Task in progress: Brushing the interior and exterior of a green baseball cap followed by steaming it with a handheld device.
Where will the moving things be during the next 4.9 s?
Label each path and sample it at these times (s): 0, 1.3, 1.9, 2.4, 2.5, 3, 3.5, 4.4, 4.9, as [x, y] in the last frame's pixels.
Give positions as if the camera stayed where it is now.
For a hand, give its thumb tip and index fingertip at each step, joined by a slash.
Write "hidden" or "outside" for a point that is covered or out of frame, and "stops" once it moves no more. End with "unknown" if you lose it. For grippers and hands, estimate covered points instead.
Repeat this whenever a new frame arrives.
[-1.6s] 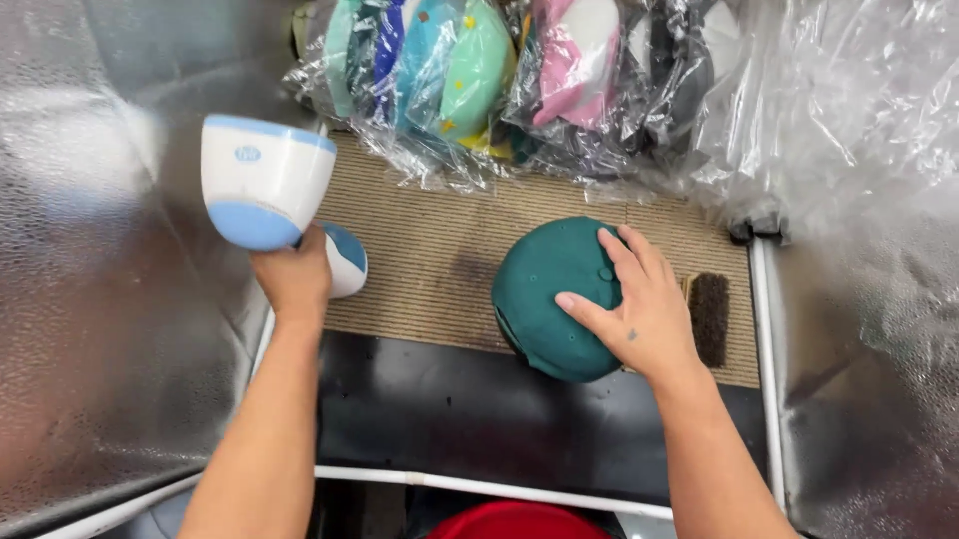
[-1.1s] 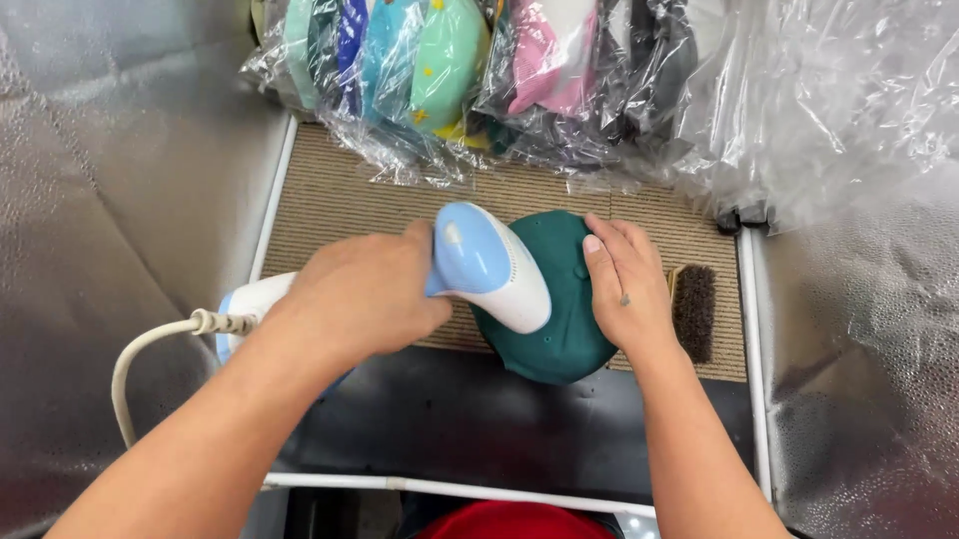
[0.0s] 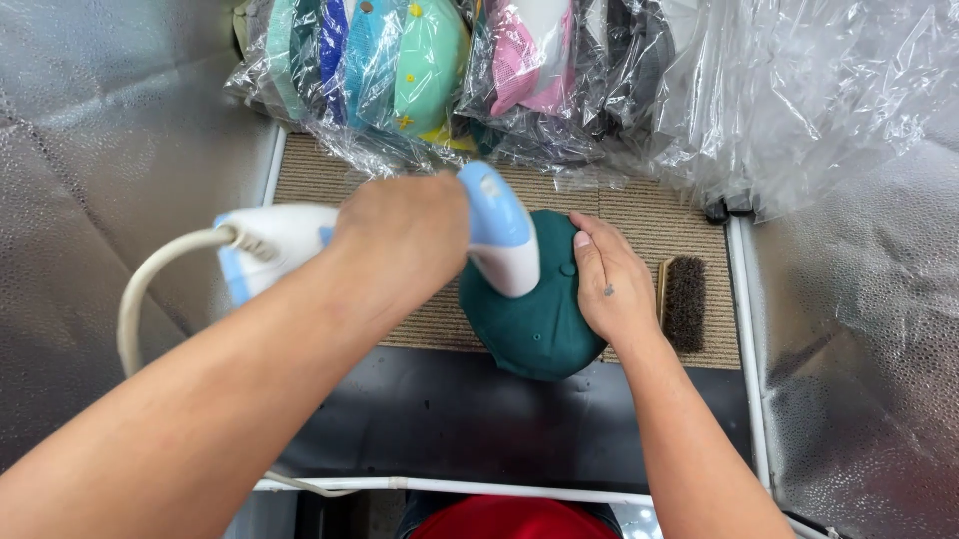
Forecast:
white and blue handheld steamer: [382, 240] [390, 234] [347, 290] [357, 308] [362, 340] [388, 353] [389, 347] [410, 236] [402, 203]
left hand: [425, 209]/[415, 206] [446, 205]/[429, 209] [415, 280]/[387, 264] [402, 288]/[389, 281] [405, 331]/[397, 328] [427, 332]/[424, 331] [429, 331]/[416, 322] [460, 237]/[439, 228] [464, 203]/[434, 191]

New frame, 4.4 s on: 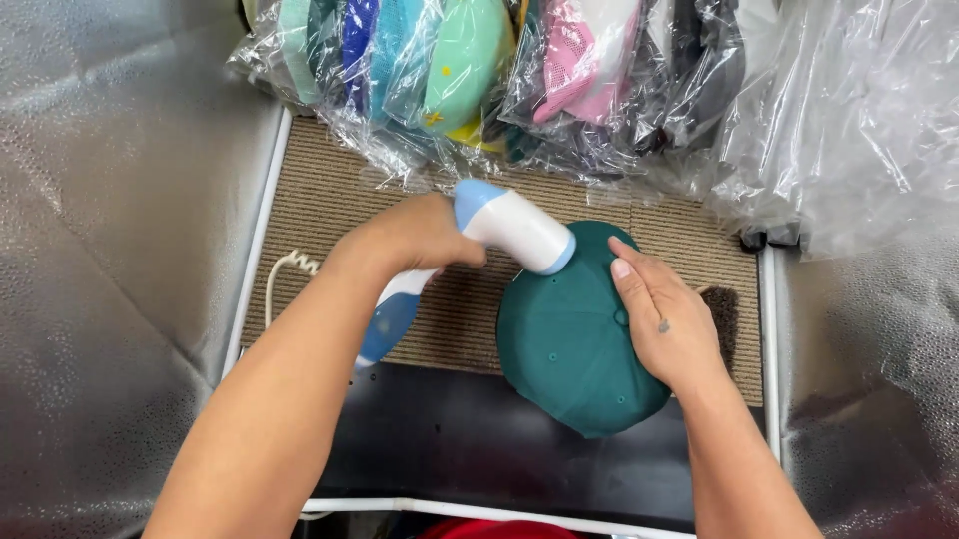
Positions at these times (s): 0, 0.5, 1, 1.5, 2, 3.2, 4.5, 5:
white and blue handheld steamer: [437, 255] [433, 220] [443, 268] [455, 318] [458, 306] [420, 442] [467, 201] [472, 198]
left hand: [491, 258]/[464, 241] [502, 223]/[466, 204] [489, 236]/[492, 250] [499, 316]/[514, 301] [512, 279]/[520, 288] [464, 420]/[444, 411] [515, 206]/[509, 208] [524, 195]/[519, 226]
right hand: [621, 258]/[610, 239] [622, 257]/[608, 240] [628, 260]/[613, 240] [627, 261]/[614, 241] [630, 257]/[616, 239] [637, 258]/[625, 240] [697, 262]/[677, 237] [685, 262]/[666, 242]

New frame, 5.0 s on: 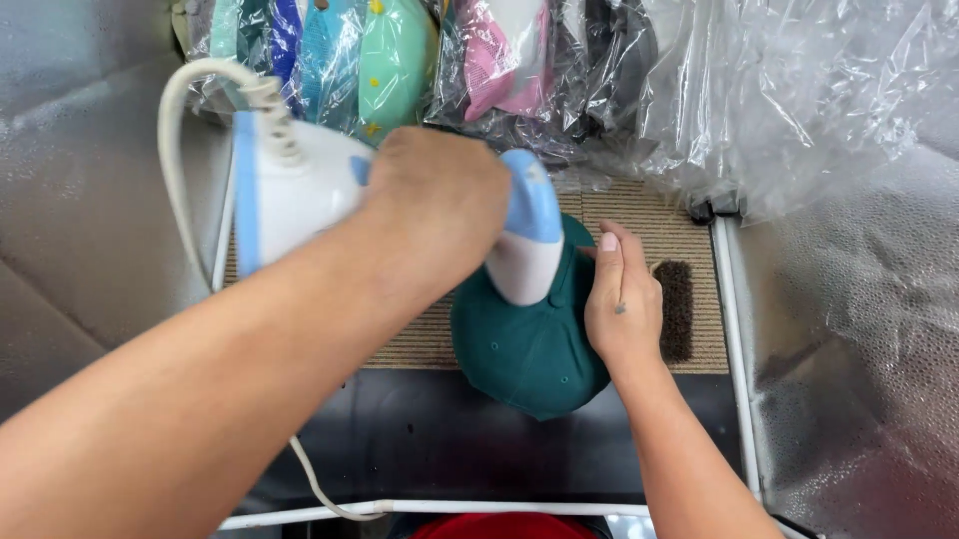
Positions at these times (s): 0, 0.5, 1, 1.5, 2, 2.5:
white and blue handheld steamer: [402, 198] [380, 241] [403, 361] [374, 439] [370, 406] [354, 310]
left hand: [451, 189]/[453, 220] [429, 210]/[445, 245] [465, 328]/[459, 306] [407, 421]/[390, 404] [413, 388]/[402, 382] [407, 307]/[389, 281]
right hand: [614, 236]/[602, 220] [602, 238]/[593, 232] [591, 238]/[574, 244] [587, 236]/[574, 245] [585, 237]/[578, 248] [579, 242]/[579, 269]

